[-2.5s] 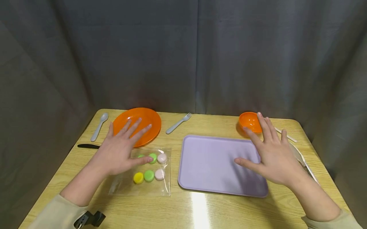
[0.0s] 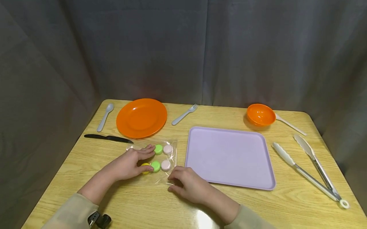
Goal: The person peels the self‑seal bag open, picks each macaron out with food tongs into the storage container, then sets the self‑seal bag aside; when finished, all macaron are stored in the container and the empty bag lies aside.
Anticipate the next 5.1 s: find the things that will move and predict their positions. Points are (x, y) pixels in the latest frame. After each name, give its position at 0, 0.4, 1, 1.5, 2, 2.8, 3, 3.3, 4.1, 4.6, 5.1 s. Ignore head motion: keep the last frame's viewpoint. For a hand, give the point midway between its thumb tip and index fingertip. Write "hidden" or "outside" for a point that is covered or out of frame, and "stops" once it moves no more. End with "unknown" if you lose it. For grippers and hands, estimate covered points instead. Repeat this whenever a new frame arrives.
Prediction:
right hand: (170, 180) (170, 180) (172, 177) (183, 170) (173, 169) (175, 159) (174, 158) (180, 156) (177, 150) (183, 149) (180, 143)

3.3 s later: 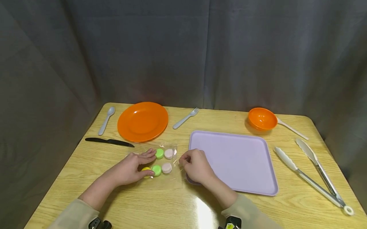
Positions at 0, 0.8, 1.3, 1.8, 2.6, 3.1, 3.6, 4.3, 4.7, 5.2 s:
left hand: (158, 163) (159, 162) (159, 162) (159, 162) (159, 162) (160, 162) (159, 159) (156, 155) (157, 155) (154, 159)
right hand: (181, 160) (178, 153) (184, 152) (181, 147) (186, 149) (182, 166) (180, 163) (177, 162) (176, 162) (174, 163)

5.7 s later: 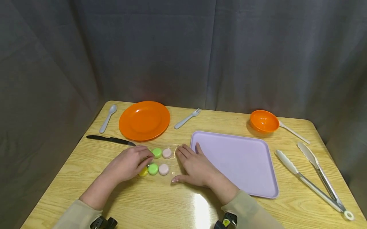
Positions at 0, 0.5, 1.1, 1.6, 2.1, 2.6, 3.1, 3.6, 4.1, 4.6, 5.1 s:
metal tongs with white tips: (313, 175) (313, 175) (313, 175) (313, 175) (313, 175) (314, 178) (313, 177) (299, 167) (255, 166) (216, 162) (196, 160)
right hand: (175, 162) (181, 160) (230, 156) (280, 159) (312, 168) (309, 175) (308, 177) (299, 173) (261, 171) (225, 168) (207, 165)

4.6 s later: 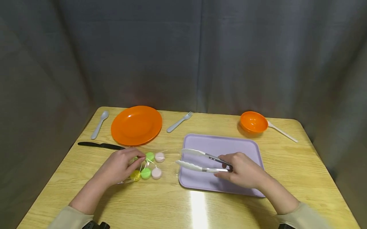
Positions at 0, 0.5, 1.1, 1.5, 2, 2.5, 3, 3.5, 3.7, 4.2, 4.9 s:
metal tongs with white tips: (207, 163) (188, 162) (181, 163) (181, 162) (197, 163) (223, 155) (227, 154) (213, 158) (203, 161) (185, 162) (183, 165)
pink macaron: (159, 156) (159, 156) (159, 156) (159, 156) (172, 156) (198, 144) (204, 144) stops
right hand: (217, 169) (199, 167) (193, 168) (193, 168) (206, 167) (231, 162) (236, 161) (221, 163) (212, 163) (195, 161) (193, 163)

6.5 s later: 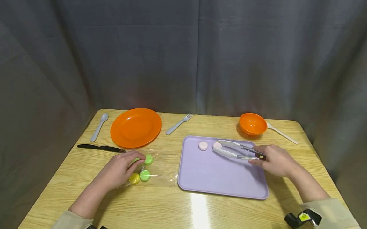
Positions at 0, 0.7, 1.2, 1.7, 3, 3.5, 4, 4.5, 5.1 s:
metal tongs with white tips: (241, 153) (210, 162) (185, 165) (172, 165) (169, 166) (194, 165) (233, 159) (255, 158) (256, 158)
green macaron: (148, 160) (148, 160) (148, 160) (148, 160) (149, 159) (169, 157) (207, 148) (231, 146) (232, 148)
right hand: (247, 153) (220, 165) (198, 171) (184, 170) (180, 171) (205, 172) (243, 169) (260, 166) (261, 167)

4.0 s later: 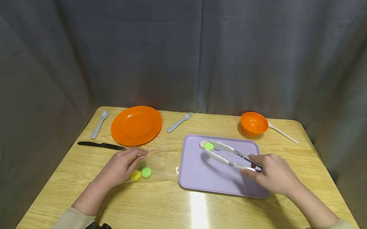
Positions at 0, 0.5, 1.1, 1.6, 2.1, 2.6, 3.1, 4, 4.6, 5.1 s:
metal tongs with white tips: (234, 158) (257, 158) (257, 157) (229, 158) (200, 160) (184, 162) (172, 165) (184, 162) (209, 160) (223, 164)
green macaron: (209, 147) (233, 145) stops
green macaron: (146, 172) (146, 172) (146, 172) (146, 172) (146, 172) (146, 172) (146, 172) (159, 165) (183, 158) (199, 161)
right hand: (244, 168) (261, 166) (262, 166) (235, 163) (210, 163) (193, 162) (182, 163) (195, 163) (218, 161) (232, 167)

